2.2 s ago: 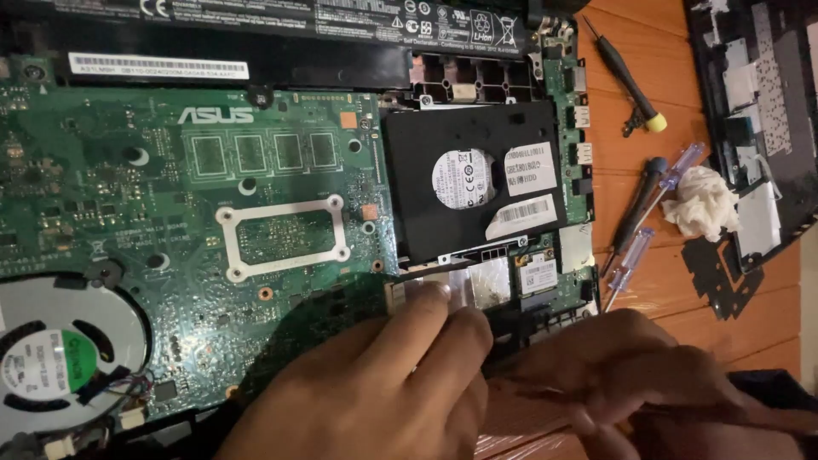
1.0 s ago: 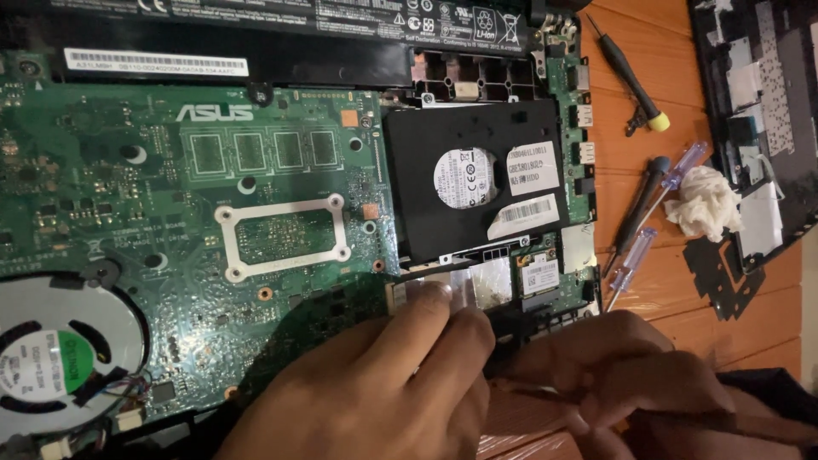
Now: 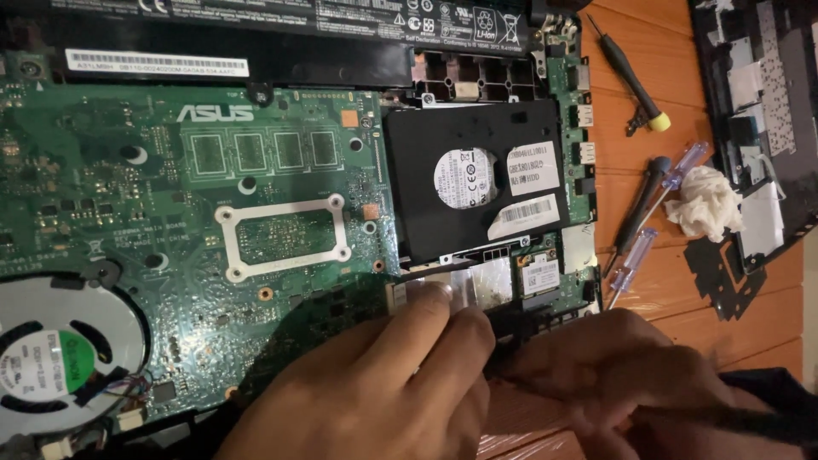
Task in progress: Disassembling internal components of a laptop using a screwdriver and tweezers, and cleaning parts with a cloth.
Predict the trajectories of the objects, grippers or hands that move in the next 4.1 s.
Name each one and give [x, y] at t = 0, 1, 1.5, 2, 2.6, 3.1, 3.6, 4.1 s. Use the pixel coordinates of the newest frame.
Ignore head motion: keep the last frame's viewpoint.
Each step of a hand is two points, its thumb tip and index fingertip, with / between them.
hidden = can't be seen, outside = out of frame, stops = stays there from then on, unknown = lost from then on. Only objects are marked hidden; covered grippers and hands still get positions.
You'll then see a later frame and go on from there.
metal tweezers: [645, 410] [659, 382] [645, 395] [706, 330] [656, 370] [648, 376] [642, 344] [633, 341]
left hand: [451, 347]/[452, 362] [449, 351]/[455, 358] [452, 355]/[457, 359] [458, 362]/[476, 326] [461, 364]/[478, 320] [455, 355]/[475, 318] [462, 366]/[475, 325] [456, 360]/[467, 336]
right hand: [570, 412]/[609, 414] [586, 412]/[616, 383] [581, 415]/[607, 392] [687, 346]/[730, 322] [592, 407]/[609, 383] [583, 406]/[599, 382] [595, 385]/[621, 347] [587, 384]/[602, 353]

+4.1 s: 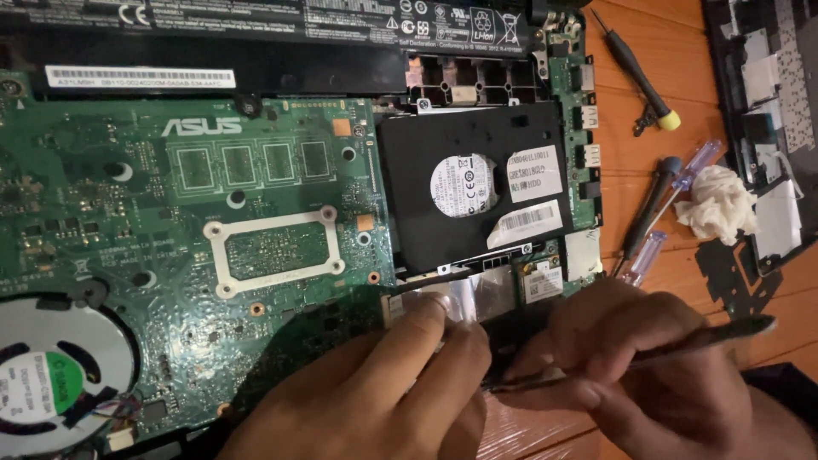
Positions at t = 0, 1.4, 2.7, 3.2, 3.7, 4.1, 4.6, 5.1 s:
metal tweezers: [635, 358] [623, 352] [658, 382] [614, 405] [607, 419] [596, 423] [574, 431] [548, 424]
left hand: [451, 377]/[462, 351] [457, 381]/[469, 343] [451, 376]/[469, 340] [460, 376]/[470, 349] [454, 363]/[457, 360] [453, 377]/[456, 373] [448, 373]/[468, 337] [447, 382]/[473, 334]
right hand: [588, 401]/[602, 371] [584, 397]/[597, 360] [634, 397]/[700, 374] [632, 428]/[653, 416] [626, 426]/[626, 411] [623, 441]/[631, 413] [610, 441]/[593, 439] [593, 457]/outside

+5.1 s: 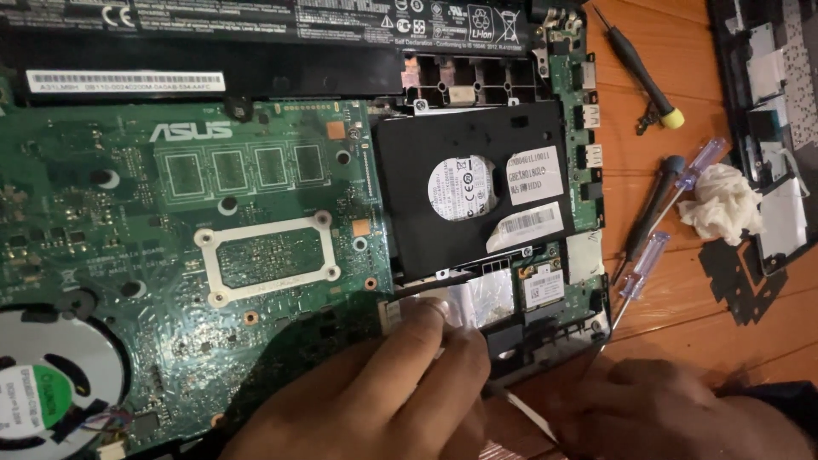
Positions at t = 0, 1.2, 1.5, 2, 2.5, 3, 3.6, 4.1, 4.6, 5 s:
metal tweezers: [547, 429] [578, 434] [707, 308] [631, 414] [637, 417] [631, 418] [612, 420] [604, 432] [586, 437] [585, 438]
left hand: [444, 389]/[471, 341] [445, 388]/[472, 341] [468, 388]/[467, 372] [462, 395]/[475, 346] [461, 399]/[474, 344] [450, 396]/[467, 344] [452, 398]/[467, 344] stops
right hand: outside [616, 407]/[609, 359] [716, 319]/[716, 293] [636, 411]/[651, 415] [614, 422]/[647, 412] [615, 423]/[639, 415] [612, 426]/[626, 425] [611, 453]/[644, 435] [608, 445]/[618, 430] [608, 441]/[599, 426]

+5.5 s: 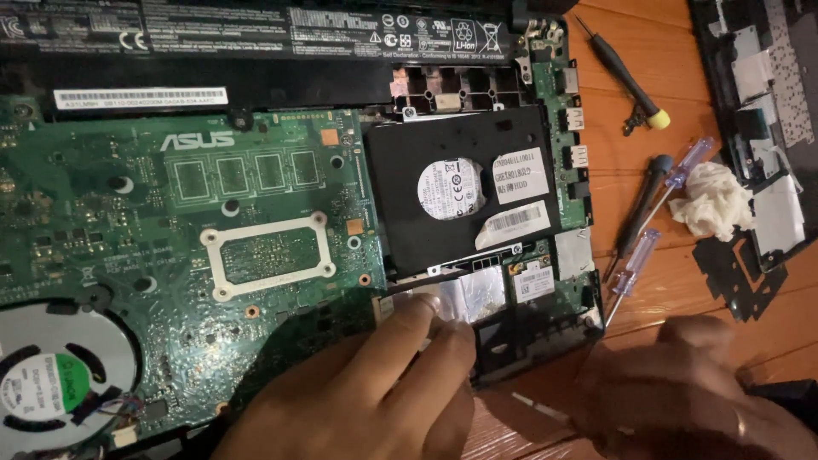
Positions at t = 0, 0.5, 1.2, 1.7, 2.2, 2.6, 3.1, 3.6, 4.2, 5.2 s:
metal tweezers: [575, 423] [626, 373] [623, 364] [697, 314] [798, 202] [812, 191] [787, 211] [751, 299] [645, 364] [765, 329]
left hand: [451, 392]/[455, 336] [444, 384]/[452, 341] [449, 385]/[455, 339] [437, 367]/[467, 354] [456, 369]/[472, 341] [463, 379]/[464, 375] [456, 374]/[487, 344] [436, 362]/[454, 343] [435, 349]/[454, 329] [418, 335]/[412, 313]
right hand: [612, 433]/[609, 409] [603, 390]/[627, 368] [601, 378]/[621, 361] [693, 326]/[714, 301] outside outside [744, 232]/outside [699, 315]/[806, 284] [646, 391]/[649, 366] [777, 326]/[793, 331]

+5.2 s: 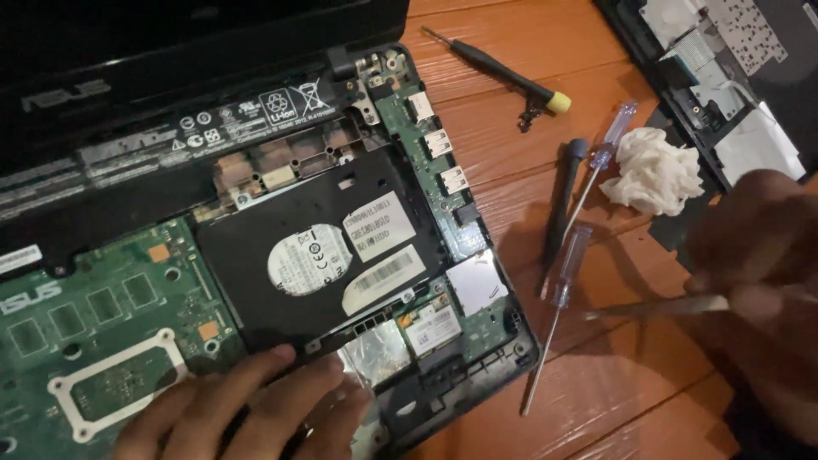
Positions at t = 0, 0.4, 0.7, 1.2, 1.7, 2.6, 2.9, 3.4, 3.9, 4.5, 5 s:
metal tweezers: [697, 304] [637, 366] [657, 355] [669, 364] [646, 351] [607, 377] [589, 414] [578, 413] [586, 375] [566, 382] [552, 382]
left hand: [348, 395]/[332, 378] [355, 398]/[331, 374] [357, 397]/[338, 373] [361, 396]/[341, 381] [369, 394]/[348, 384] [365, 391]/[345, 379] [376, 400]/[351, 379] [370, 401]/[353, 383] [343, 411]/[372, 387] [457, 369]/[472, 303] [445, 284]/[474, 216]
right hand: [706, 299]/[727, 300] [681, 394]/[709, 386] [694, 367]/[704, 355] [662, 372]/[720, 362] [643, 334]/[703, 361] [644, 399]/[654, 404] [675, 440]/[658, 426] [672, 436]/[652, 424] [625, 426]/[619, 411] [604, 422]/[589, 409] [610, 436]/[590, 393]

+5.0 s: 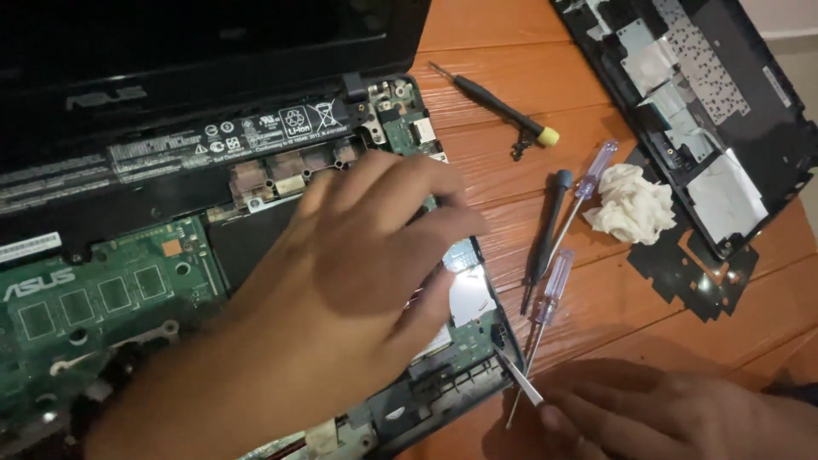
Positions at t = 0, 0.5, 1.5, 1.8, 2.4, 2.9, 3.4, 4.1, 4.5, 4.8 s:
metal tweezers: [534, 396] [535, 393] [519, 374] [512, 377] [509, 387] [523, 366] [515, 376] [511, 385] [517, 379] hidden
left hand: [444, 291]/[475, 231] [482, 324]/[453, 271] [463, 334]/[438, 233] [466, 329]/[454, 250] [384, 210]/[419, 198] [280, 444]/[393, 273] [333, 372]/[377, 308] [355, 357]/[387, 316] [353, 346]/[399, 293] [361, 338]/[410, 291]
right hand: [587, 450]/[570, 408] [582, 431]/[552, 408] [576, 410]/[532, 401] [572, 405]/[520, 391] [576, 405]/[519, 387] [544, 410]/[523, 372] [519, 411]/[493, 391] [527, 427]/[513, 383] [551, 416]/[517, 406] [608, 400]/[593, 373]

